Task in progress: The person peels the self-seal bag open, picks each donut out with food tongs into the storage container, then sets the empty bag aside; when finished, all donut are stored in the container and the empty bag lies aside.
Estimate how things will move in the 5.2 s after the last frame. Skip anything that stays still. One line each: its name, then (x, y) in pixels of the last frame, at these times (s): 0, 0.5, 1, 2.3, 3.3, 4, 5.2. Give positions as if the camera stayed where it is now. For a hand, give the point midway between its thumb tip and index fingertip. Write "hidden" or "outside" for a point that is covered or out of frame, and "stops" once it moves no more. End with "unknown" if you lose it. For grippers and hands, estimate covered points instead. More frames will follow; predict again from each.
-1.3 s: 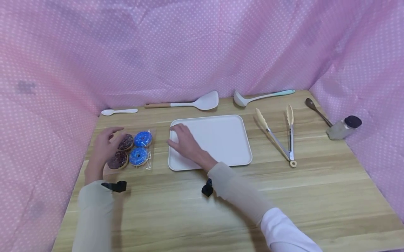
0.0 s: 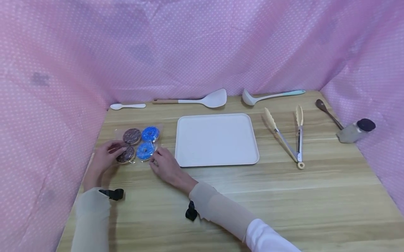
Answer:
right hand: (147, 163) (151, 159) (150, 156) (152, 145) (160, 139) (153, 138) (156, 129)

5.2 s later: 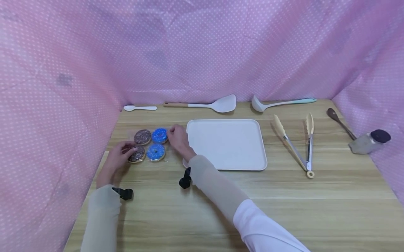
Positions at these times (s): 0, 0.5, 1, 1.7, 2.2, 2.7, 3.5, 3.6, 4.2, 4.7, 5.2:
left hand: (131, 146) (132, 147) (131, 146) (132, 140) (135, 140) (135, 138) (132, 136) stops
right hand: (166, 132) (172, 132) (176, 131) (178, 130) (179, 132) (180, 132) (169, 149) (169, 151) (169, 151) (168, 149) (175, 137)

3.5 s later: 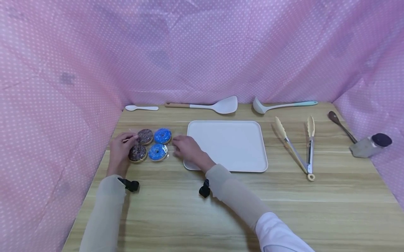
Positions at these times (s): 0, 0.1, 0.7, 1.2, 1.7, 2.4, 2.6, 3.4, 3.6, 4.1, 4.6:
right hand: (170, 149) (170, 151) (170, 151) (169, 149) (177, 137) (219, 120) (234, 120) (293, 130) (301, 136) (301, 145) (302, 145)

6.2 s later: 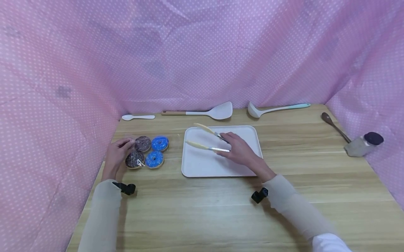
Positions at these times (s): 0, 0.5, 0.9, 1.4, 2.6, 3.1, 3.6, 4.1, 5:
cream-tipped metal food tongs: (216, 143) (197, 147) (191, 147) (188, 147) (194, 147) (207, 148) (231, 146) (235, 145) (214, 148)
dark blue sprinkled donut: (160, 144) (160, 144) (160, 144) (160, 144) (166, 141) (177, 140) (204, 135) (208, 134) (208, 135)
right hand: (217, 144) (198, 149) (192, 149) (188, 148) (195, 149) (208, 149) (234, 148) (238, 148) (214, 149)

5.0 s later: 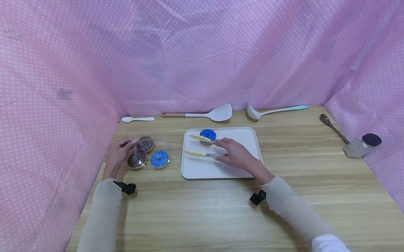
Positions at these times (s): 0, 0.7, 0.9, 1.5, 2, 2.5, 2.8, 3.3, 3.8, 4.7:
cream-tipped metal food tongs: (213, 149) (196, 151) (193, 152) (188, 153) (189, 153) (198, 149) (208, 145) (227, 139) (249, 136) (256, 142)
light blue sprinkled donut: (160, 159) (160, 159) (160, 159) (160, 159) (159, 157) (167, 152) (177, 146) (196, 135) (220, 128) (228, 134)
right hand: (213, 150) (197, 153) (195, 153) (189, 154) (190, 153) (200, 150) (210, 146) (230, 139) (253, 137) (261, 142)

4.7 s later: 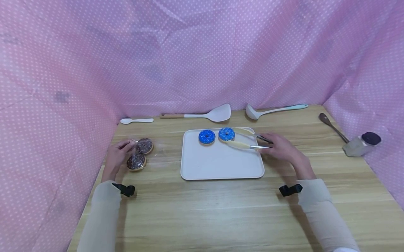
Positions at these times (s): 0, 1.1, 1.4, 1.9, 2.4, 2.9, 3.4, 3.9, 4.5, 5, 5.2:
cream-tipped metal food tongs: (256, 142) (216, 143) (202, 147) (185, 150) (177, 150) (171, 151) (169, 150) (172, 150) (178, 154) stops
chocolate sprinkled donut: (144, 146) (144, 146) (144, 146) (144, 146) (144, 146) (144, 146) (145, 145) (147, 144) (153, 145) stops
right hand: (260, 142) (216, 144) (204, 147) (186, 153) (177, 154) (172, 153) (169, 153) (173, 153) (178, 157) stops

